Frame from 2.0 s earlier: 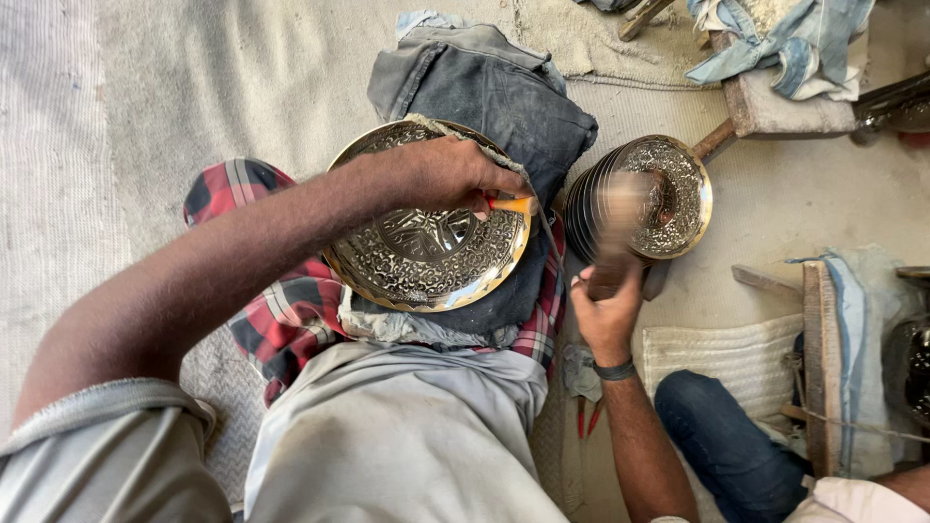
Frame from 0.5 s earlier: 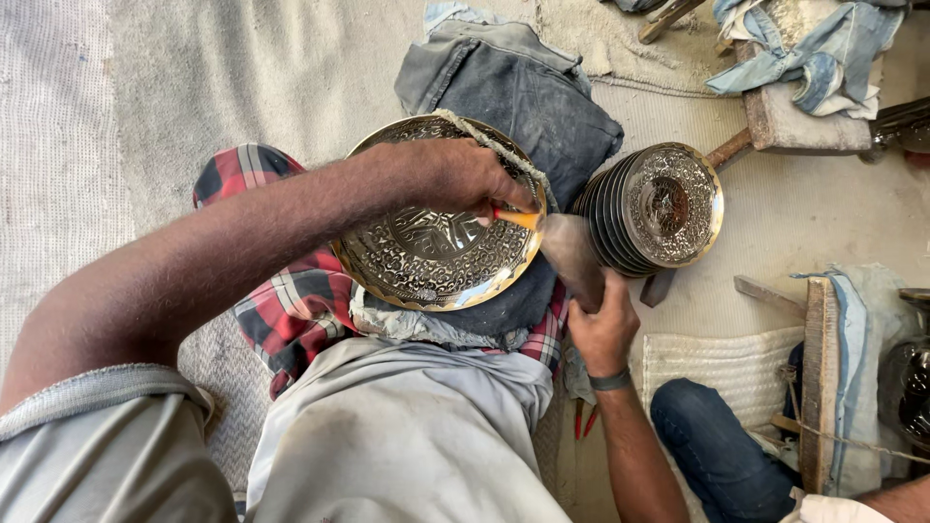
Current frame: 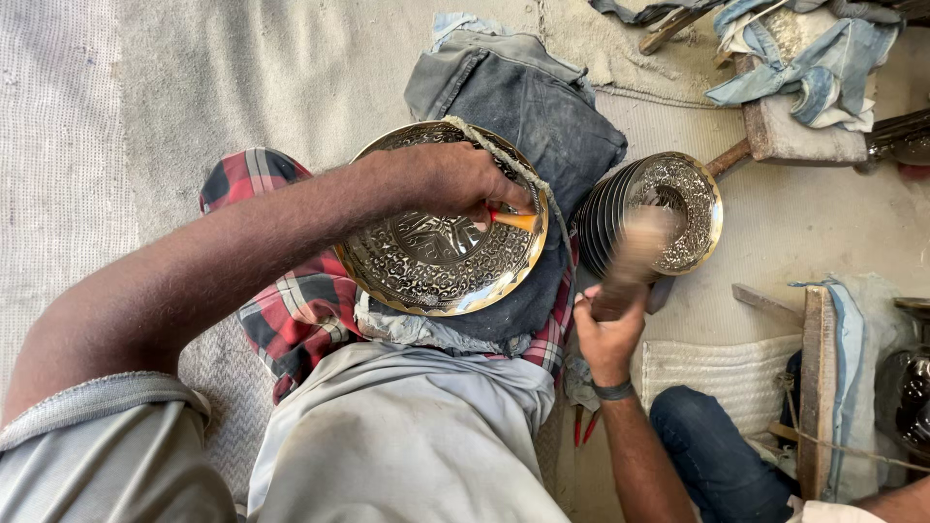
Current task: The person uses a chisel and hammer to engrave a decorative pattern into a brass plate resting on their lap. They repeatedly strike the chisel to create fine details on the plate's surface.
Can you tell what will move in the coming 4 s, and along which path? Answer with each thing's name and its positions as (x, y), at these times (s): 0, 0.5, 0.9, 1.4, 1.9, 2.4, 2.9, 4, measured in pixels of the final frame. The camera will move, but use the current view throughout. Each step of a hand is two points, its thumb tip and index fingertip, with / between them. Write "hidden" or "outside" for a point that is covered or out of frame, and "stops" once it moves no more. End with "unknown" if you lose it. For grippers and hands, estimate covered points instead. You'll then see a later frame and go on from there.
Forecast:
chisel with orange and red handle: (503, 218) (499, 211) (487, 115) (370, 80) (526, 153) (523, 162) (518, 169) (508, 170)
wooden mallet stick: (622, 279) (592, 271) (604, 256) (606, 187) (633, 219) (640, 205) (692, 198) (654, 206)
large engraved brass plate: (440, 218) (440, 218) (440, 218) (474, 212) (471, 205) stops
left hand: (492, 230)/(536, 212) (481, 226)/(527, 208) (481, 149)/(481, 123) (416, 99)/(379, 51) (519, 181)/(539, 131) (520, 191)/(537, 140) (519, 193)/(536, 143) (510, 192)/(523, 148)
right hand: (583, 297)/(610, 276) (580, 294)/(601, 269) (563, 288)/(596, 261) (556, 242)/(599, 195) (622, 270)/(661, 227) (655, 246)/(670, 193) (639, 243)/(684, 200) (634, 242)/(660, 184)

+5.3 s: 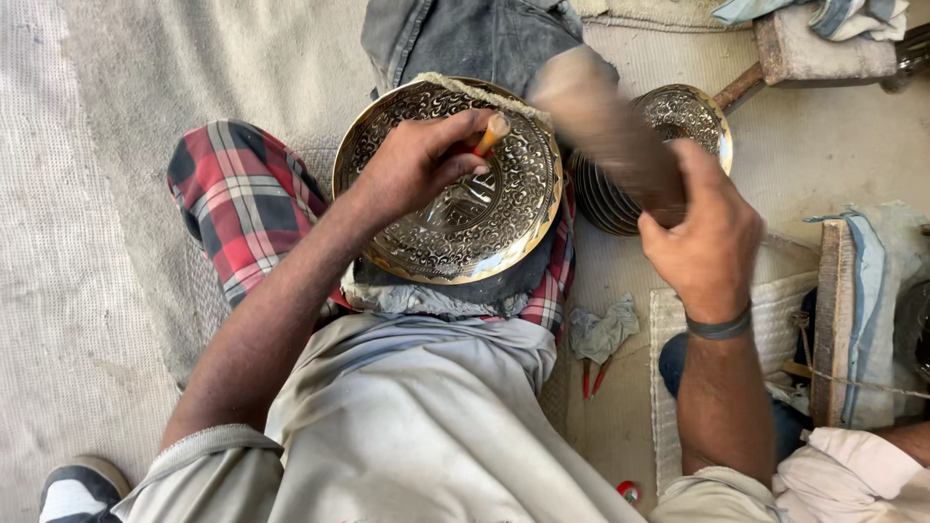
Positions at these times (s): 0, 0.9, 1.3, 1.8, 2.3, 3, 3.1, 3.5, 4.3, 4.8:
chisel with orange and red handle: (485, 141) (484, 159) (486, 164) (505, 131) (502, 135) (509, 145) (513, 151) (523, 179) (501, 145) (517, 161)
wooden mallet stick: (639, 160) (602, 196) (600, 203) (605, 209) (685, 164) (642, 184) (633, 202) (631, 244) (636, 209) (607, 204)
left hand: (488, 174)/(490, 125) (487, 182)/(494, 139) (484, 185)/(496, 136) (503, 159)/(525, 104) (504, 162)/(516, 112) (498, 169)/(523, 119) (506, 175)/(535, 127) (507, 187)/(552, 170) (500, 167)/(520, 114) (504, 179)/(537, 139)
right hand: (643, 208)/(679, 142) (623, 230)/(637, 178) (608, 241)/(634, 183) (575, 252)/(608, 209) (642, 187)/(665, 153) (626, 218)/(659, 173) (614, 229)/(638, 188) (596, 256)/(627, 226) (594, 250)/(626, 216) (604, 237)/(633, 197)

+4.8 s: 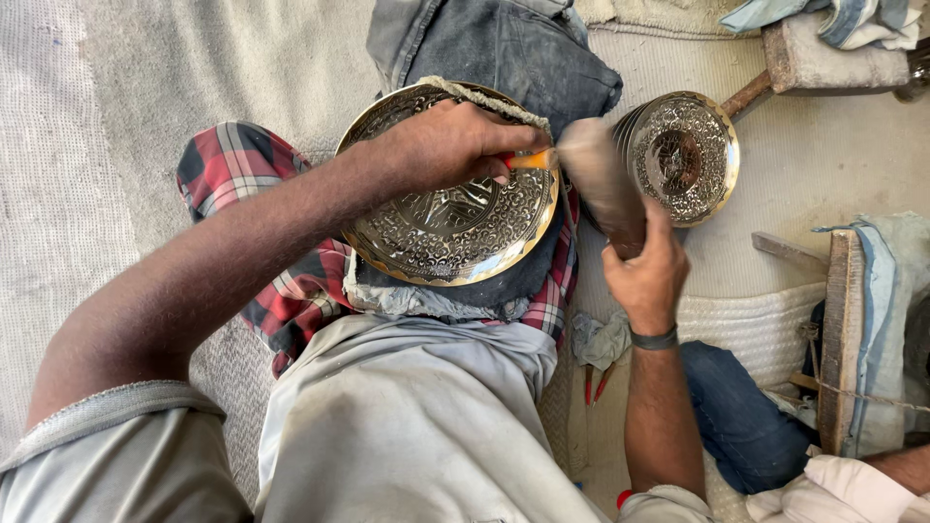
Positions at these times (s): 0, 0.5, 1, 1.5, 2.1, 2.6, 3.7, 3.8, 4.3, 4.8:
chisel with orange and red handle: (523, 161) (522, 172) (522, 165) (517, 173) (515, 165) (510, 171) (501, 126) (500, 128) (502, 125) (502, 138)
wooden mallet stick: (616, 206) (671, 232) (693, 231) (600, 229) (603, 219) (610, 217) (622, 205) (612, 200) (694, 154) (633, 170)
left hand: (510, 179)/(544, 140) (507, 189)/(552, 162) (507, 185)/(544, 149) (504, 190)/(549, 160) (503, 189)/(543, 152) (498, 186)/(541, 153) (502, 155)/(515, 90) (500, 155)/(515, 97) (497, 155)/(516, 102) (496, 160)/(515, 108)
right hand: (613, 240)/(643, 200) (608, 252)/(653, 228) (625, 249)/(666, 230) (591, 267)/(618, 232) (601, 254)/(627, 223) (609, 254)/(636, 221) (606, 248)/(638, 210) (605, 243)/(638, 196) (653, 191)/(678, 153) (627, 212)/(663, 149)

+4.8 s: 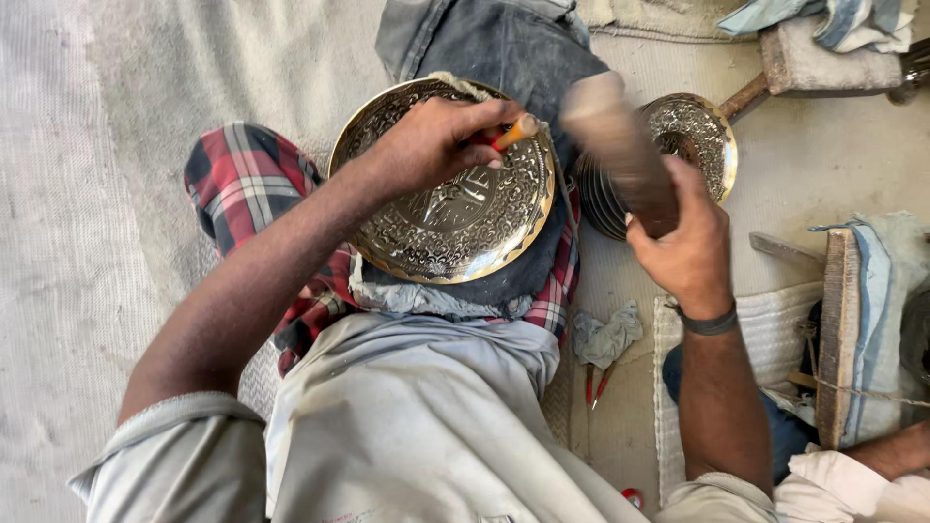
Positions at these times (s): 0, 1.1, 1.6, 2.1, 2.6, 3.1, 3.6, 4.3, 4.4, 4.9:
chisel with orange and red handle: (509, 138) (508, 146) (500, 154) (497, 151) (269, 16) (280, 134) (420, 87) (483, 115) (478, 109) (453, 132)
wooden mallet stick: (636, 171) (615, 193) (678, 180) (591, 206) (605, 95) (599, 103) (603, 170) (643, 132) (660, 146) (589, 122)
large engraved brass plate: (442, 180) (442, 180) (442, 180) (442, 180) (436, 157) (474, 187) (478, 188) (475, 180) stops
left hand: (503, 160)/(522, 108) (503, 168)/(524, 124) (497, 173)/(524, 128) (488, 172)/(512, 135) (295, 34)/outside (296, 128)/(261, 108) (411, 108)/(421, 62) (493, 141)/(482, 87) (498, 133)/(477, 82) (477, 142)/(454, 103)
right hand: (630, 213)/(667, 151) (631, 239)/(651, 185) (620, 228)/(661, 184) (583, 250)/(612, 211) (562, 166)/(604, 133) (574, 158)/(613, 117) (577, 212)/(576, 158) (606, 145)/(634, 118) (607, 166)/(666, 120) (614, 131)/(621, 68)

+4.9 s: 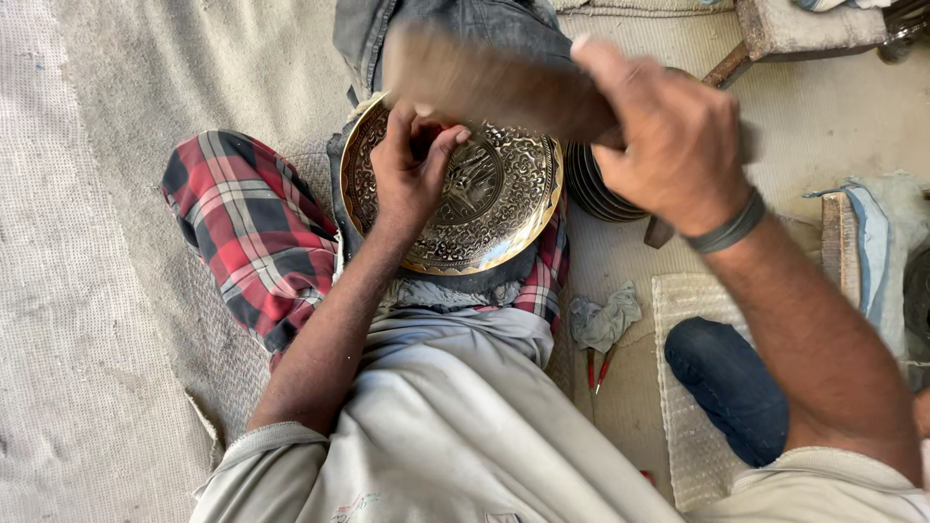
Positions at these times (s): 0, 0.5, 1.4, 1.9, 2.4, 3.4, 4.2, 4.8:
chisel with orange and red handle: (429, 122) (436, 107) (440, 121) (447, 103) (439, 109) (467, 108) (471, 116) (474, 113)
wooden mallet stick: (559, 99) (599, 58) (616, 113) (584, 90) (575, 85) (622, 94) (609, 125) (611, 124)
left hand: (454, 130)/(426, 92) (459, 126)/(431, 89) (460, 124)/(442, 97) (462, 124)/(450, 101) (455, 126)/(440, 96) (474, 135)/(471, 73) (478, 142)/(474, 82) (481, 140)/(481, 74)
right hand: (587, 106)/(584, 39) (610, 92)/(588, 17) (636, 123)/(599, 54) (624, 145)/(625, 61) (598, 121)/(598, 39) (609, 144)/(635, 72) (625, 167)/(648, 89) (616, 175)/(642, 101)

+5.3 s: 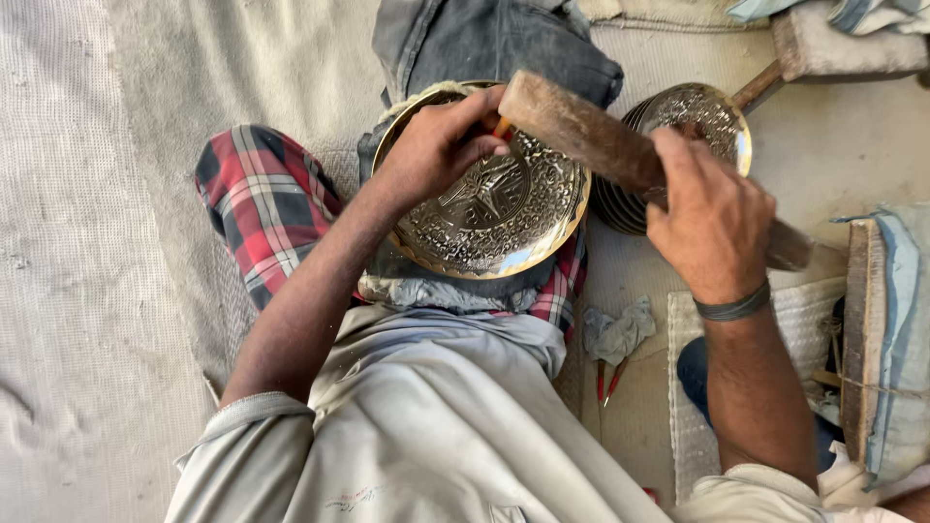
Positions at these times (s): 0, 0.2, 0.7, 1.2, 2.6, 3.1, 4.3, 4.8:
chisel with orange and red handle: (500, 126) (500, 127) (504, 119) (512, 131) (520, 131) (523, 121) (560, 152) (557, 150)
wooden mallet stick: (639, 164) (637, 165) (705, 138) (653, 149) (631, 182) (727, 168) (689, 210) (643, 185)
left hand: (502, 155)/(510, 94) (501, 149)/(509, 88) (505, 150)/(508, 91) (509, 158)/(527, 104) (514, 151)/(540, 102) (516, 150)/(534, 99) (546, 170)/(588, 136) (543, 164)/(582, 129)
right hand: (657, 182)/(658, 129) (654, 199)/(662, 137) (654, 164)/(675, 135) (642, 203)/(679, 133) (632, 227)/(670, 170) (648, 211)/(677, 189) (632, 228)/(657, 211) (644, 236)/(674, 192)

